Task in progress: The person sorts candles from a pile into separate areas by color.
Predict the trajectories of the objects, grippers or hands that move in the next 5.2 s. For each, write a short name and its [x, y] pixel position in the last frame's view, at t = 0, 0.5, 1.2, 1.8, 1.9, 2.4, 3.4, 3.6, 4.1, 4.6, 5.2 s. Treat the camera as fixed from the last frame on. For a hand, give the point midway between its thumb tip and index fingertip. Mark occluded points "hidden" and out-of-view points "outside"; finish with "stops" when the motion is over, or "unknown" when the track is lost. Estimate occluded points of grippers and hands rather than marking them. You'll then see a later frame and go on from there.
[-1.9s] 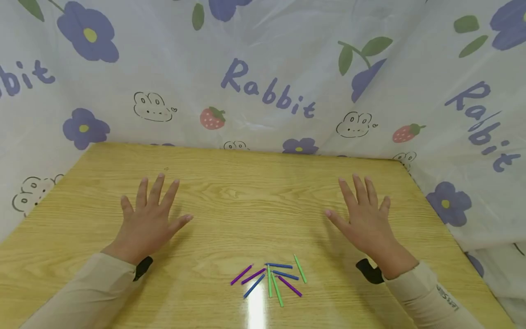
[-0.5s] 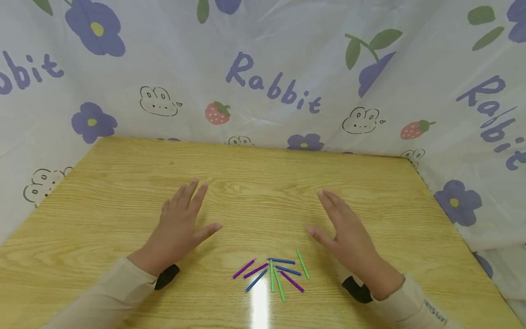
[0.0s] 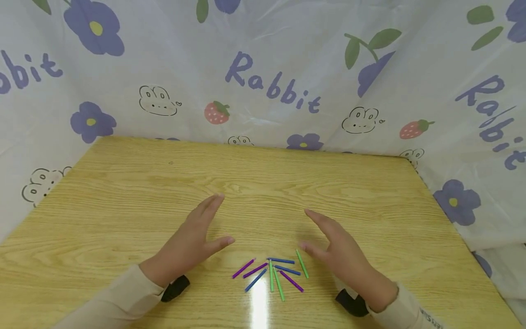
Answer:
blue candle: [281, 260] [281, 260] [281, 260] [281, 260] [281, 260] [278, 260] [278, 256] [279, 248] [281, 226] [281, 205] [278, 192]
left hand: [222, 216] [232, 229] [245, 258] [248, 276] [248, 277] [248, 284] stops
right hand: [295, 226] [288, 237] [281, 246] [275, 249] [274, 251] [275, 254] [276, 255] [278, 247] [281, 227] [279, 207] [274, 195]

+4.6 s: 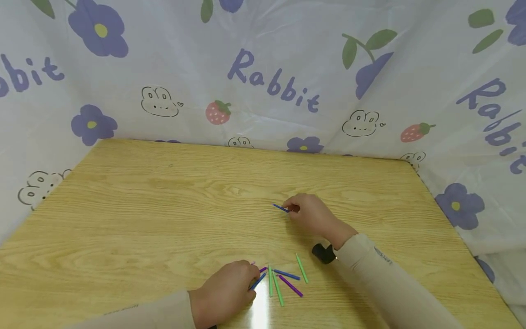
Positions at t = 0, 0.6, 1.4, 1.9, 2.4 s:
blue candle: [281, 208] [278, 195] [274, 181] [273, 177] [277, 182]
blue candle: [258, 281] [258, 281] [252, 272] [251, 266] [263, 275]
left hand: [247, 289] [246, 289] [237, 280] [237, 275] [249, 282]
right hand: [279, 210] [274, 197] [270, 182] [270, 180] [275, 184]

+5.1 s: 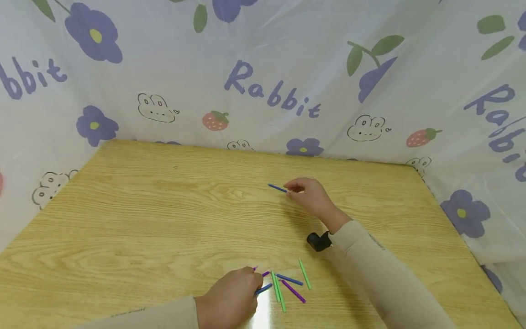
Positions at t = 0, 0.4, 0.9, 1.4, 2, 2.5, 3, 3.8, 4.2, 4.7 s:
blue candle: [264, 289] [266, 291] [266, 289] [263, 274] [249, 239] [244, 222] [243, 211] [248, 196] [254, 194] [262, 190]
left hand: [247, 293] [249, 296] [250, 295] [249, 280] [237, 244] [234, 226] [233, 214] [238, 200] [243, 197] [250, 193]
right hand: [278, 191] [281, 205] [285, 221] [285, 241] [283, 257] [283, 269] [284, 276] stops

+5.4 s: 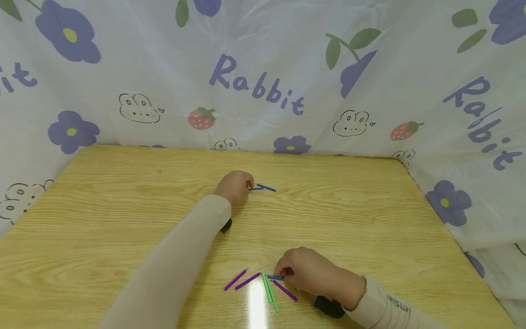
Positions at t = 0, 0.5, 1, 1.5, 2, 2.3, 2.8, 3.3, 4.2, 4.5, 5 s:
left hand: [243, 189] [247, 189] [249, 188] [249, 188] [251, 188] [250, 187] [244, 191] [233, 203] [224, 226] [226, 239] [230, 258]

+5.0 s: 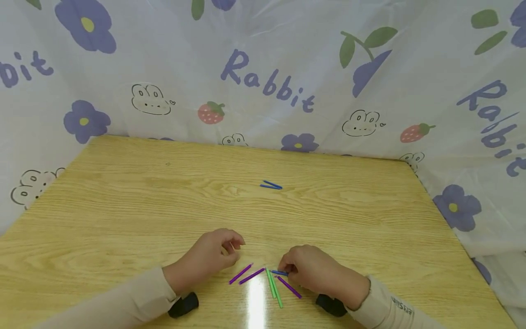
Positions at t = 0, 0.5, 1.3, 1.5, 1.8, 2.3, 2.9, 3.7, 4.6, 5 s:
blue candle: [280, 272] [280, 272] [280, 249] [280, 240] [278, 229] [277, 217] [273, 199] [271, 190] stops
left hand: [236, 250] [238, 264] [237, 271] stops
right hand: [279, 272] [280, 273] [278, 250] [278, 240] [276, 230] [274, 218] [269, 200] [268, 192] stops

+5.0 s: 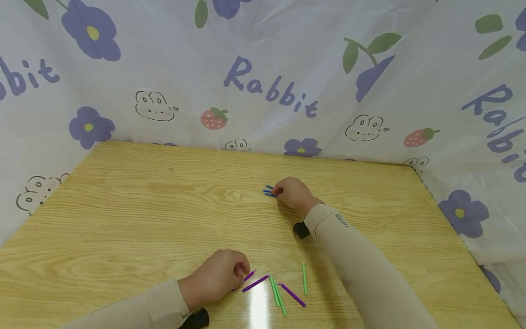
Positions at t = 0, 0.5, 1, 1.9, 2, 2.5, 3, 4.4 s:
right hand: [268, 194] [268, 195] [273, 200] [275, 222] [275, 225] [279, 245] [280, 265] [282, 290]

